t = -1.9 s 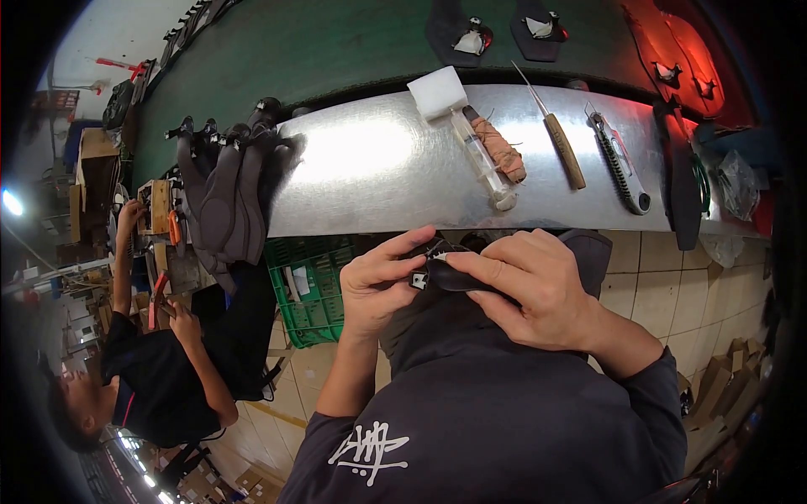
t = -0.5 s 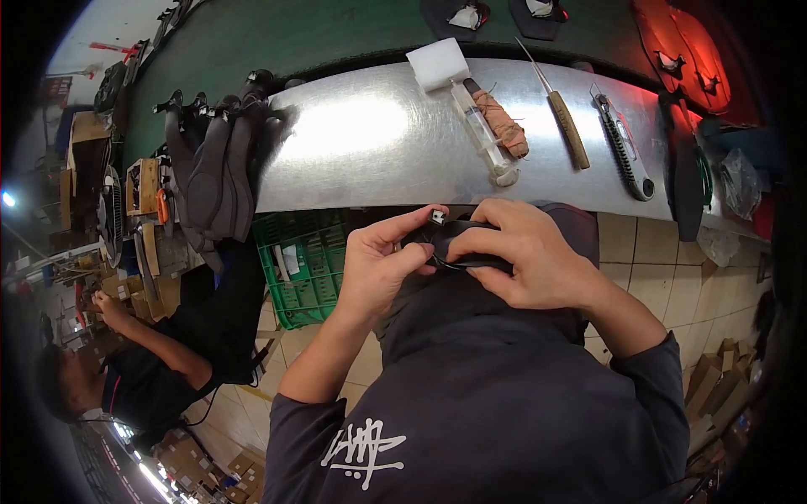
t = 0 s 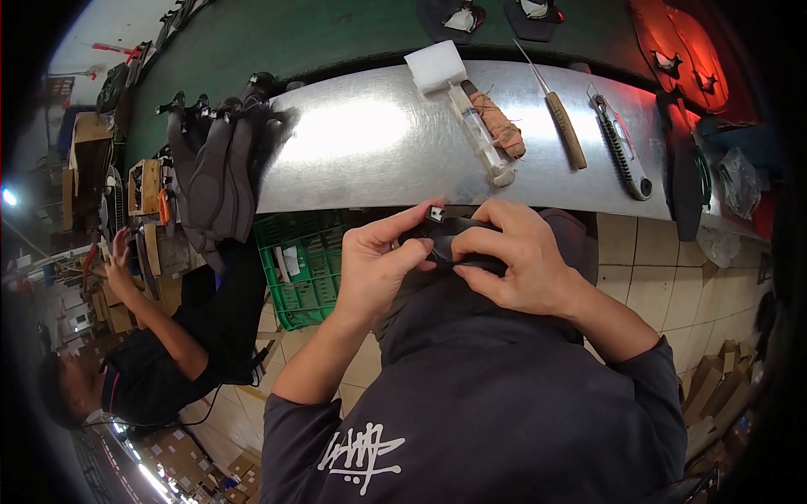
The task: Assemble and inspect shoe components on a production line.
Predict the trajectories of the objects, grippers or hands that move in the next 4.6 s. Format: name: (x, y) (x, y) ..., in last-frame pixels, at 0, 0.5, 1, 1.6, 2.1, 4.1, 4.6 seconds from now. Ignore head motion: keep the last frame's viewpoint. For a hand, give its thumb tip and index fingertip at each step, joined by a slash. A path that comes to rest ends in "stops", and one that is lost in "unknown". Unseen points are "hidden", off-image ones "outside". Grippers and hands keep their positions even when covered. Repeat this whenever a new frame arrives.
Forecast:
dark shoe sole with heel post: (485, 247) (484, 249) (487, 255) (485, 258) (456, 199) (478, 143) (480, 164)
wooden-handled awl: (556, 108) (556, 108) (556, 108) (556, 108) (556, 108) (453, 252) (463, 235)
left hand: (423, 241)/(430, 200) (413, 231)/(430, 195) (431, 244)/(450, 233) (443, 254)/(447, 247) (304, 235)/(316, 212) (356, 180)/(412, 189) (304, 211)/(399, 209)
right hand: (468, 272)/(467, 255) (475, 268)/(469, 243) (468, 262)/(485, 258) (469, 260)/(478, 248) (579, 85)/(563, 74) (461, 250)/(441, 205) (468, 241)/(458, 240)

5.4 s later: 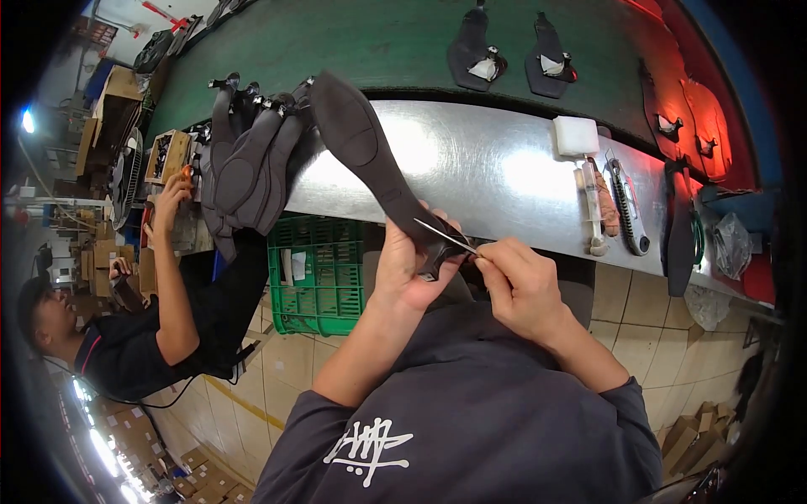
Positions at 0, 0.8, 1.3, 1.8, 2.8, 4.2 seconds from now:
dark shoe sole with heel post: (376, 170) (419, 176) (458, 171) (255, 96) (341, 134) (339, 139)
dark shoe sole with heel post: (473, 50) (473, 50) (473, 50) (473, 50) (473, 50) (523, 97)
wooden-handled awl: (477, 253) (445, 298) (484, 243) (517, 189) (519, 180) (546, 194)
left hand: (391, 190)/(426, 219) (383, 185)/(432, 200) (443, 207)/(458, 204) (244, 126)/(260, 112) (309, 140)/(303, 127) (484, 94)/(479, 77)
right hand: (480, 266)/(480, 259) (458, 301)/(456, 297) (447, 261)/(440, 228) (513, 197)/(495, 170) (525, 185)/(515, 154) (589, 193)/(588, 160)

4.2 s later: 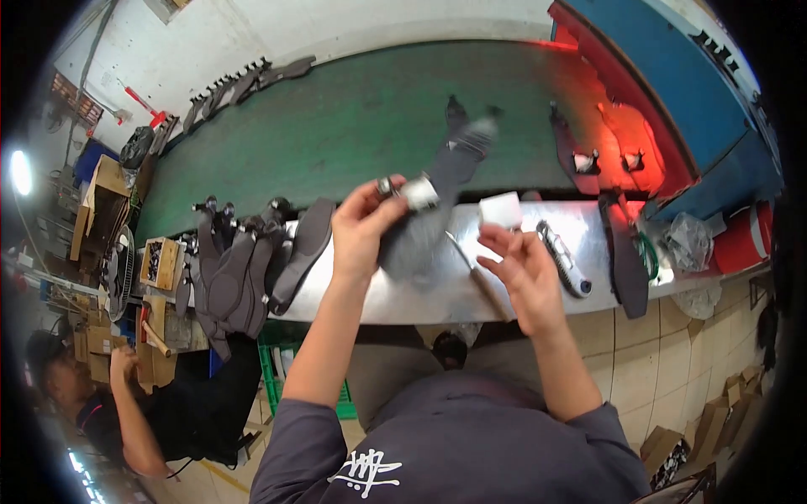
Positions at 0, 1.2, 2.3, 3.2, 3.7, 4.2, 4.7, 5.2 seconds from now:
dark shoe sole with heel post: (432, 202) (432, 348) (443, 354) (449, 354) (450, 355) (447, 352) (447, 352) (446, 361)
left hand: (403, 206)/(398, 190) (392, 355)/(388, 326) (394, 371)/(397, 344) (399, 353)/(409, 321) (402, 355)/(409, 323) (399, 351)/(408, 321) (397, 347)/(413, 326) (407, 359)/(419, 345)
right hand: (499, 271)/(497, 240) (440, 366)/(428, 333) (440, 368)/(422, 339) (437, 358)/(429, 349) (437, 372)/(427, 359) (432, 368)/(428, 356) (434, 361)/(431, 341) (433, 366)/(442, 357)

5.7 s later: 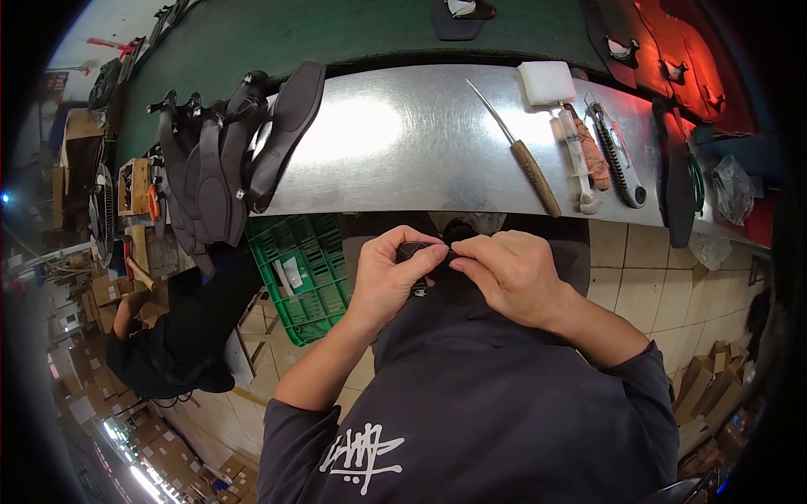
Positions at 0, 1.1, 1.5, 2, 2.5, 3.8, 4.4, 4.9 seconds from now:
dark shoe sole with heel post: (473, 262) (367, 205) (396, 185) (345, 144) (428, 149) (474, 172) (378, 124) (383, 159)
wooden-handled awl: (520, 151) hidden hidden hidden (437, 243) (435, 243) (437, 236) (431, 255)
left hand: (439, 249)/(438, 247) (337, 240)/(343, 216) (372, 221)/(382, 203) (339, 200)/(349, 187) (370, 201)/(392, 197) (312, 200)/(388, 215) (321, 192)/(387, 194) (333, 181)/(395, 195)
right hand: (460, 266)/(465, 253) (491, 115)/(481, 70) (491, 114)/(484, 74) (439, 204)/(418, 163) (437, 248)/(425, 192) (442, 254)/(436, 242) (442, 242)/(446, 239) (437, 261)/(444, 261)

